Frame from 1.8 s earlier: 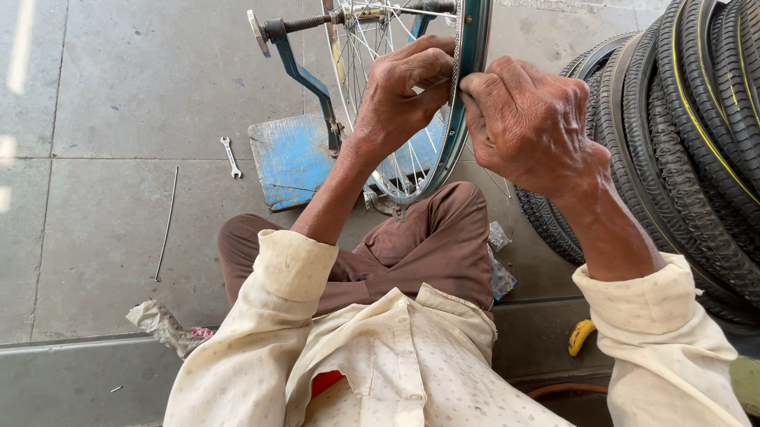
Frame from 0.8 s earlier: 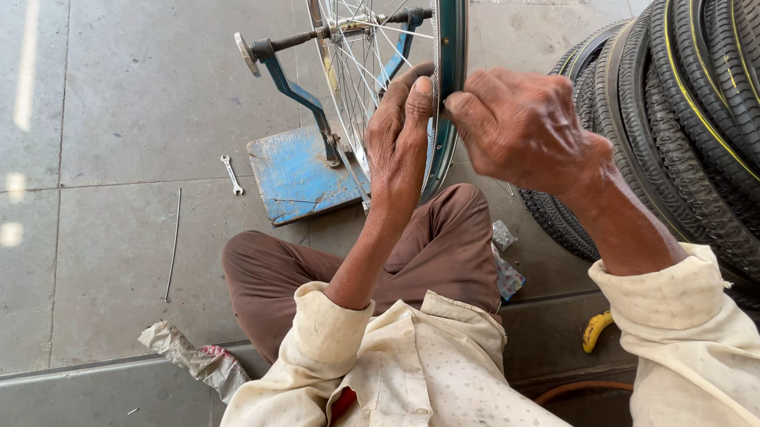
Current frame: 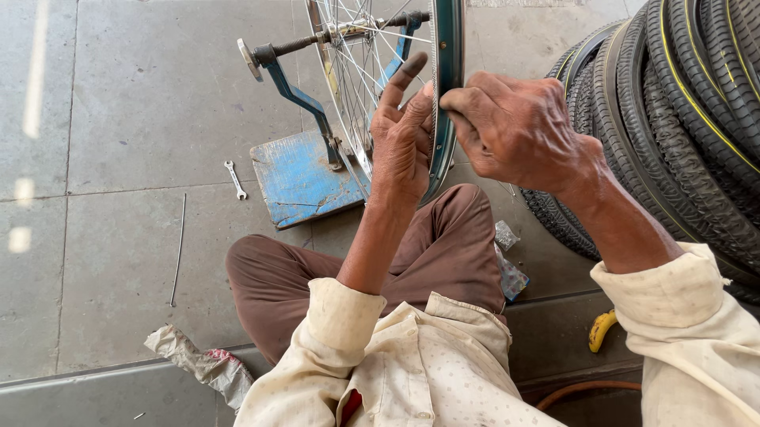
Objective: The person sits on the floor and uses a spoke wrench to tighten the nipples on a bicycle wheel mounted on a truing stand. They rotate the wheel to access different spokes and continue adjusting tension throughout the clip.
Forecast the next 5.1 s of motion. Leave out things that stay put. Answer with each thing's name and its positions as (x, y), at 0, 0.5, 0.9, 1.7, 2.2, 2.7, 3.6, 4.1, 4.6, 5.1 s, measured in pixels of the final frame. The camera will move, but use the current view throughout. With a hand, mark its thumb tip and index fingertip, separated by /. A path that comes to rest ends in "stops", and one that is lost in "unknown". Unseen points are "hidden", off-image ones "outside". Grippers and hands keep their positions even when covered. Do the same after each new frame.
bicycle wheel with teal and chrome rim: (385, 76) (390, 77) (390, 77) (391, 81) (392, 84) stops

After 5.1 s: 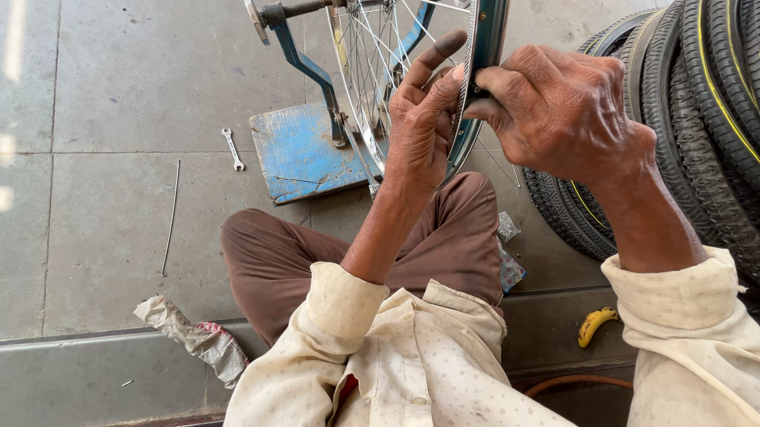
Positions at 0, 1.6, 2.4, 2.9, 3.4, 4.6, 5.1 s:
bicycle wheel with teal and chrome rim: (416, 59) (374, 53) (331, 7) outside (435, 17) (433, 53) (434, 52)
round metal spoke wrench: hidden hidden hidden hidden (531, 160) (590, 129) (588, 129)
left hand: (457, 78)/(452, 41) (317, 108)/(339, 98) (311, 153)/(336, 136) (384, 114)/(395, 98) (468, 70)/(461, 42) (500, 74)/(495, 58) (503, 76)/(500, 56)
right hand: (476, 101)/(481, 80) (486, 141)/(485, 137) (450, 92)/(455, 66) (447, 108)/(447, 107) (530, 130)/(531, 123) (523, 99)/(545, 92) (523, 89)/(538, 88)

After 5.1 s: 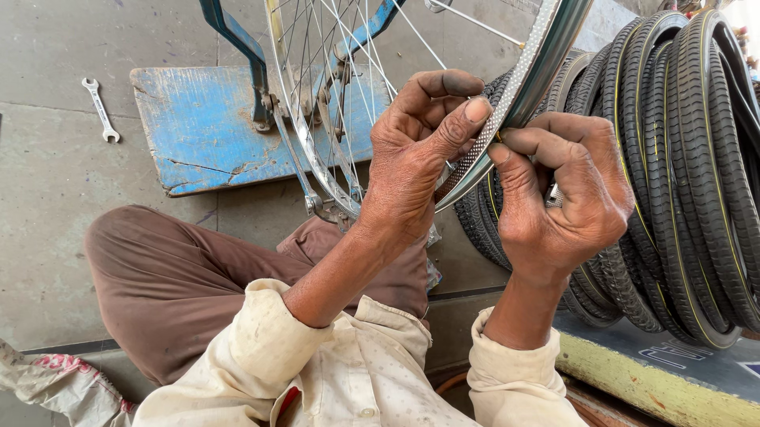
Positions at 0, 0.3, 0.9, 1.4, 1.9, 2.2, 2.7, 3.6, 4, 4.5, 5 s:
bicycle wheel with teal and chrome rim: (404, 65) (405, 68) (403, 108) (416, 81) (306, 58) (275, 20) (281, 10) (408, 57) (404, 61) (404, 71) (404, 73)
round metal spoke wrench: (553, 193) (553, 185) (597, 188) (432, 120) (370, 95) hidden hidden hidden (555, 185) (551, 179) (558, 176)
small brass spoke nipple: (499, 138) (522, 136) (560, 133) hidden hidden hidden hidden hidden hidden hidden hidden
small brass spoke nipple: hidden hidden hidden hidden hidden hidden hidden (553, 161) (502, 145) (491, 128) hidden
left hand: (475, 113)/(470, 85) (477, 114)/(472, 84) (451, 120)/(453, 103) (429, 34)/(407, 91) (241, 177)/(309, 193) (288, 182)/(330, 205) (295, 172)/(332, 199) (457, 99)/(466, 70) (465, 110)/(468, 74) (468, 113)/(464, 91) (473, 115)/(473, 92)
right hand: (495, 133)/(512, 138) (494, 126)/(510, 131) (557, 147)/(557, 147) (394, 178)/(393, 174) (368, 90)/(367, 83) (347, 66)/(355, 70) (378, 77)/(375, 76) (556, 169)/(559, 153) (498, 148)/(519, 143) (488, 133)/(507, 131) (492, 125)/(507, 129)

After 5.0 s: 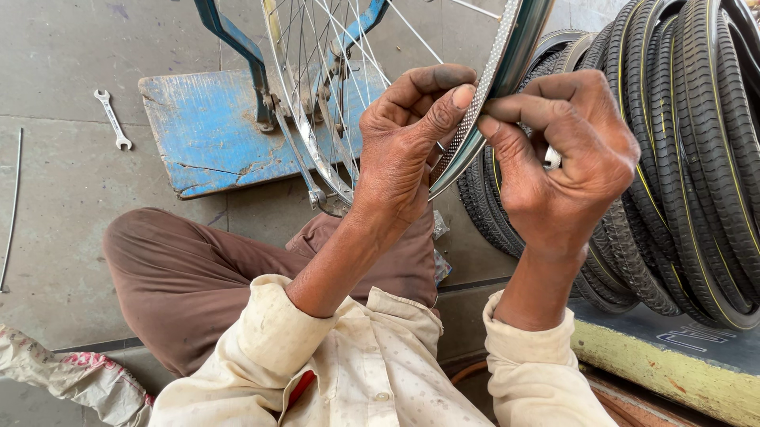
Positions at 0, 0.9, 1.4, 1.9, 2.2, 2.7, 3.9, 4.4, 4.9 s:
bicycle wheel with teal and chrome rim: (386, 59) (390, 38) (391, 37) (389, 41) (388, 43) (385, 57) (380, 32) (378, 26) (384, 6)
round metal spoke wrench: (552, 157) hidden hidden (545, 131) (544, 128) (532, 126) (505, 130) (501, 148) (511, 145)
left hand: (460, 99)/(461, 76) (463, 76)/(485, 65) (463, 82)/(487, 66) (459, 85)/(485, 70) (462, 82)/(487, 65) (459, 77)/(480, 67) (447, 72)/(459, 81) (433, 89)/(451, 89) (428, 92)/(446, 88)
right hand: (480, 107)/(495, 111) (483, 93)/(498, 90) (487, 93)/(504, 86) (484, 99)/(508, 87) (478, 96)/(502, 85) (484, 97)/(496, 87) (457, 109)/(474, 96) (456, 119)/(464, 107) (447, 118)/(465, 104)

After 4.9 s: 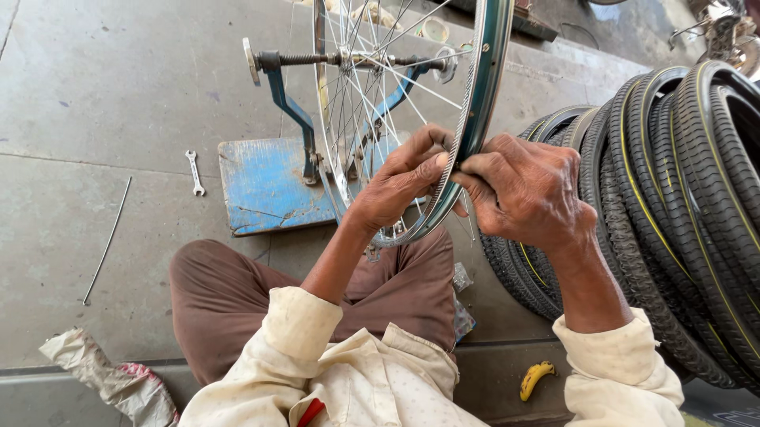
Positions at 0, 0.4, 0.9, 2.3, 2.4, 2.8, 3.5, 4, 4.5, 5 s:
bicycle wheel with teal and chrome rim: (406, 95) (404, 98) (404, 104) (409, 132) (406, 138) (405, 156) (406, 170) (412, 178) (412, 184) (425, 186)
round metal spoke wrench: (509, 198) (516, 196) (524, 193) (480, 269) (481, 268) (479, 264) (470, 249) (454, 230) (424, 193) (413, 188)
left hand: (441, 156)/(457, 153) (442, 154)/(457, 153) (444, 147)/(467, 160) (440, 176)/(456, 189) (437, 183)/(454, 187) (426, 202)/(449, 196) (424, 219)/(426, 218) (417, 225)/(418, 222) (416, 234)/(418, 224) (418, 236)/(408, 228)
right hand: (455, 175)/(467, 164) (453, 174)/(467, 162) (478, 170)/(495, 163) (483, 249)/(480, 247) (485, 249)/(482, 247) (486, 251)/(485, 246) (472, 260)/(476, 238) (456, 238)/(461, 216) (432, 203)/(432, 182) (425, 192)/(422, 174)

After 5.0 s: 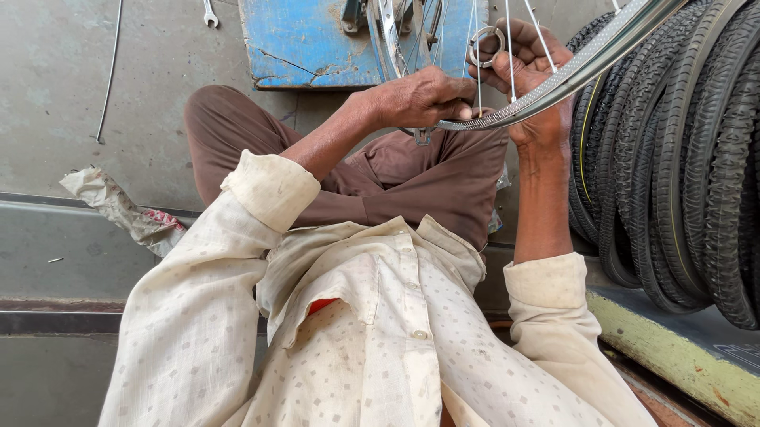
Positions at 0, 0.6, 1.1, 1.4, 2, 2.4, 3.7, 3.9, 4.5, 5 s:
bicycle wheel with teal and chrome rim: (499, 47) (503, 52) (503, 58) (509, 65) (515, 69) (517, 64) (521, 69) (522, 69) (527, 59) (529, 56)
round metal spoke wrench: (486, 46) (467, 48) (458, 87) (458, 95) (461, 86) (462, 70) (452, 98) stops
left hand: (473, 115)/(461, 105) (430, 58)/(442, 46) (442, 53)/(465, 44) (464, 70)/(472, 69) (455, 59)/(461, 74) (459, 60)/(464, 68) (466, 85)/(460, 87) (459, 89)/(460, 88) (473, 87)/(463, 88) (471, 91)/(459, 83)
right hand: (500, 54)/(503, 26) (482, 40)/(476, 20) (469, 75)/(470, 64) (469, 88)/(469, 77) (481, 85)/(483, 63) (475, 84)/(481, 54) (471, 97)/(468, 78) (467, 97)/(452, 89) (483, 108)/(471, 111) (473, 101)/(459, 90)

